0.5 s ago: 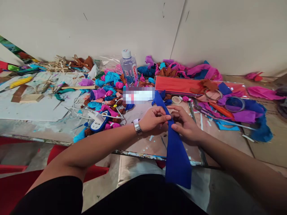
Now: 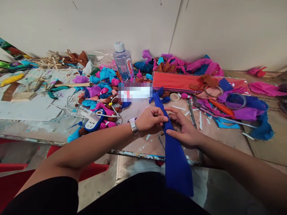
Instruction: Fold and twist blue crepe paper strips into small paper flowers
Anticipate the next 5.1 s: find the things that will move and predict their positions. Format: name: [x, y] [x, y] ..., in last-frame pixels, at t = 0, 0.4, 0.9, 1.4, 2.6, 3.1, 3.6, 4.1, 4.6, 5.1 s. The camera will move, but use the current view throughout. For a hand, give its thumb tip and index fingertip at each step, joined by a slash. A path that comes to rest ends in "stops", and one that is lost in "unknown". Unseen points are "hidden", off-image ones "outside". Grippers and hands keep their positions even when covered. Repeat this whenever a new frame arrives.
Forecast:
blue crepe paper sheet: [175, 146] [176, 147] [177, 148] [176, 146] [184, 119] [206, 114] outside [181, 125] [178, 135] [172, 148]
left hand: [172, 119]/[162, 120] [173, 119]/[163, 121] [172, 119]/[163, 121] [172, 118]/[165, 120] [160, 112]/[158, 114] [159, 106]/[155, 114] [191, 142]/[198, 115] [168, 104]/[177, 105] [172, 99]/[183, 113] [174, 104]/[186, 115]
right hand: [166, 133]/[164, 110] [168, 133]/[165, 112] [170, 132]/[166, 111] [169, 133]/[165, 114] [192, 104]/[200, 101] [222, 87]/[215, 84] [230, 152]/[243, 101] [194, 107]/[191, 82] [192, 82]/[192, 71] [177, 110]/[182, 110]

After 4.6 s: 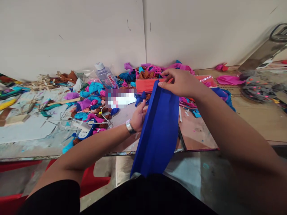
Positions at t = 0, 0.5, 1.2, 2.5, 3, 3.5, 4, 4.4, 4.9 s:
blue crepe paper sheet: [158, 128] [152, 140] [161, 124] [156, 107] [159, 112] [159, 110] [156, 104] [153, 103] [153, 104]
pink thread snips: hidden hidden hidden [187, 99] [184, 147] [178, 164] [175, 158] [169, 155] [166, 151]
left hand: [147, 99]/[160, 109] [148, 103]/[162, 111] [157, 111]/[159, 110] [149, 106]/[152, 95] [155, 118]/[155, 106] [158, 125]/[157, 116] [155, 120]/[151, 106] [150, 118]/[150, 105] [149, 119]/[150, 108]
right hand: [158, 84]/[159, 76] [151, 108]/[157, 107] [164, 83]/[167, 85] [183, 102]/[184, 100] [186, 145]/[177, 141] [179, 160]/[170, 159] [175, 154]/[165, 152] [169, 148]/[161, 150] [166, 145]/[159, 144]

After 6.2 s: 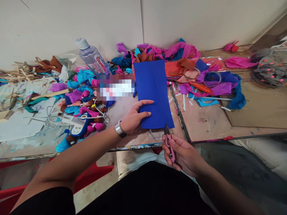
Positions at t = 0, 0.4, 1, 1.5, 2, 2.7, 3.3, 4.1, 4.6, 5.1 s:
blue crepe paper sheet: [153, 95] [153, 95] [154, 96] [154, 96] [155, 97] [155, 98] [156, 100] [157, 102] stops
pink thread snips: [169, 144] [169, 144] [170, 143] [170, 142] [170, 141] [171, 140] [172, 139] [172, 136] [172, 135] [172, 134]
left hand: [153, 114]/[153, 102] [153, 114]/[153, 103] [153, 115]/[153, 103] [154, 115]/[153, 104] [154, 117]/[154, 105] [155, 118]/[156, 106] [156, 119]/[157, 107] [157, 120]/[157, 109] [158, 122]/[158, 110] [159, 123]/[158, 110]
right hand: [168, 139]/[163, 141] [168, 138]/[164, 142] [170, 136]/[164, 139] [169, 135]/[164, 139] [170, 134]/[164, 137] [170, 133]/[164, 138] [171, 132]/[169, 142] [173, 129]/[169, 145] [170, 128]/[169, 138] [171, 128]/[168, 134]

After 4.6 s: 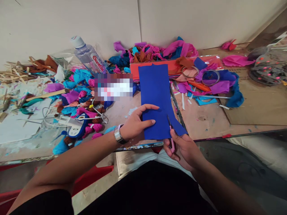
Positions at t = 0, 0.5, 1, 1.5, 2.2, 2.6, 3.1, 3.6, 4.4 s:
blue crepe paper sheet: [157, 103] [156, 103] [157, 104] [157, 105] [158, 106] [158, 107] [159, 109] stops
pink thread snips: [171, 134] [171, 133] [171, 133] [171, 131] [172, 129] [172, 129] [173, 126] [173, 124] [172, 123]
left hand: [157, 122]/[157, 109] [158, 122]/[157, 110] [159, 123]/[158, 110] [159, 124]/[158, 112] [160, 127]/[159, 113] [161, 128]/[160, 114] [162, 131]/[162, 116] stops
right hand: [170, 128]/[169, 137] [170, 127]/[167, 134] [169, 128]/[165, 131] [171, 126]/[166, 129] [171, 124]/[166, 128] [170, 124]/[165, 128] [172, 121]/[168, 127] [171, 122]/[166, 124] [171, 120]/[164, 121]

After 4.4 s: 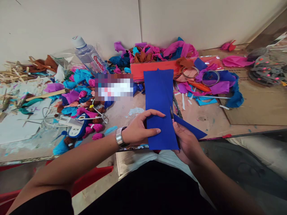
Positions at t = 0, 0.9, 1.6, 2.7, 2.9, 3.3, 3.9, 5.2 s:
blue crepe paper sheet: [161, 110] [162, 112] [159, 116] [159, 118] [159, 119] [160, 120] [161, 122] [161, 124]
pink thread snips: [173, 123] [174, 122] [172, 129] [172, 129] [172, 128] stops
left hand: [163, 133]/[164, 117] [163, 135]/[164, 119] [159, 119]/[158, 109] [159, 121]/[159, 114] [160, 122]/[160, 115] [161, 124]/[161, 117] [161, 126]/[162, 120] [161, 125]/[161, 122]
right hand: [172, 120]/[164, 121] [171, 120]/[164, 119] [171, 124]/[166, 128] [171, 123]/[166, 127] [172, 122]/[168, 127] [172, 121]/[170, 129] [173, 120]/[168, 125] [172, 121]/[170, 129]

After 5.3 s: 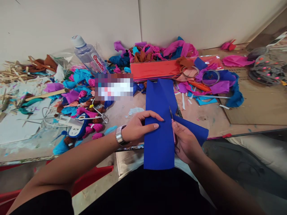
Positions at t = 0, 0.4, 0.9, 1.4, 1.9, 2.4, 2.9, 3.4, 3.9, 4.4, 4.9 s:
left hand: [161, 126]/[161, 122] [162, 128]/[162, 122] [163, 132]/[164, 125] [161, 128]/[165, 117] [161, 124]/[161, 110] [161, 127]/[162, 109] [162, 126]/[162, 107] [163, 130]/[164, 110] [162, 131]/[165, 112] [162, 131]/[166, 116] [162, 131]/[166, 116]
right hand: [172, 121]/[168, 127] [173, 120]/[169, 126] [173, 120]/[166, 122] [173, 121]/[164, 121] [171, 121]/[164, 122] [172, 120]/[167, 125] [172, 122]/[165, 121] stops

